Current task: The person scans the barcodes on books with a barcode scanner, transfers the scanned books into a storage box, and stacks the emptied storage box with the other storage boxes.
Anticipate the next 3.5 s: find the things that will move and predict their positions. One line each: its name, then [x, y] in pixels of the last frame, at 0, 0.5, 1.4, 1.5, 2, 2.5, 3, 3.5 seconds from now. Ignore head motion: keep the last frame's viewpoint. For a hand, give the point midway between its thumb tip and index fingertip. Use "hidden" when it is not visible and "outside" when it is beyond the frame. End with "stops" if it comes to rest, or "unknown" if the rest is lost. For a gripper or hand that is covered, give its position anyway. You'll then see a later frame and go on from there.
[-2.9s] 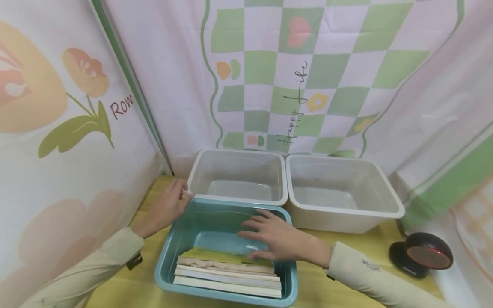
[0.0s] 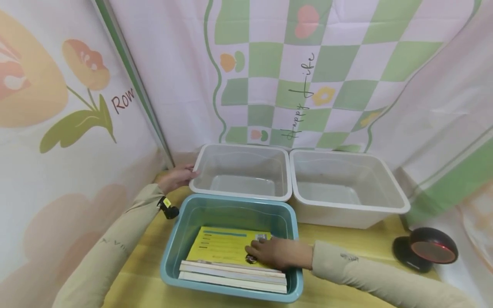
yellow book with blue title label: [229, 246] [226, 245] [228, 223] [228, 229] [229, 251] [233, 239] [237, 244] [257, 211]

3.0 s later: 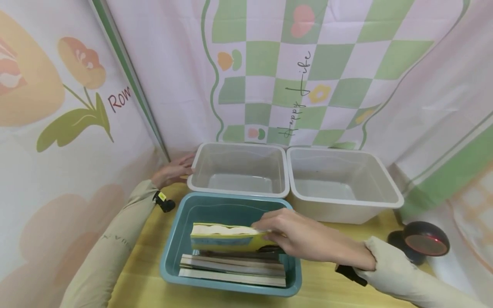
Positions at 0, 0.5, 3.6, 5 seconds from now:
yellow book with blue title label: [237, 240] [257, 206] [412, 239] [364, 178]
right hand: [267, 232] [291, 206] [434, 229] [405, 171]

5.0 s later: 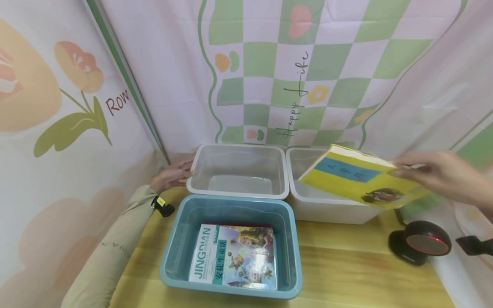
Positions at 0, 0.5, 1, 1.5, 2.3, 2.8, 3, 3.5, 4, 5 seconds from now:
yellow book with blue title label: [364, 179] [324, 161] [289, 153] [254, 160] [232, 185] [231, 190] [232, 190] [233, 189] [232, 190] [240, 184]
right hand: [404, 171] [358, 158] [319, 149] [280, 154] [256, 187] [256, 195] [257, 195] [260, 193] [260, 193] [260, 201]

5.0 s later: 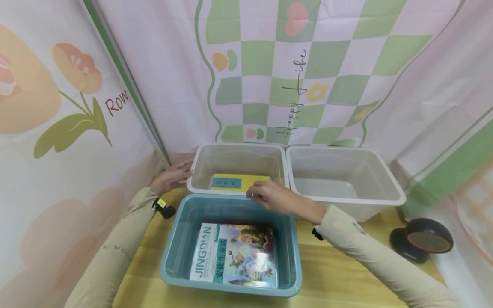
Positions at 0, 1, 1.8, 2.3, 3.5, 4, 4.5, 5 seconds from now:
right hand: [259, 200] [241, 228] [214, 248] [213, 248] [239, 232] [236, 246] [250, 242] [252, 258]

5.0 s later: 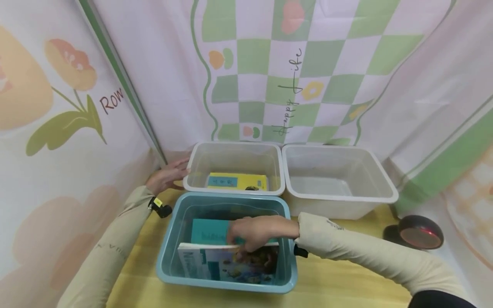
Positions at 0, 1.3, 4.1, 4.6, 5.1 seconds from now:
white and teal JINGDIAN fairy tale book: [229, 261] [232, 244] hidden [418, 240] [407, 224]
right hand: [248, 256] [248, 229] unknown

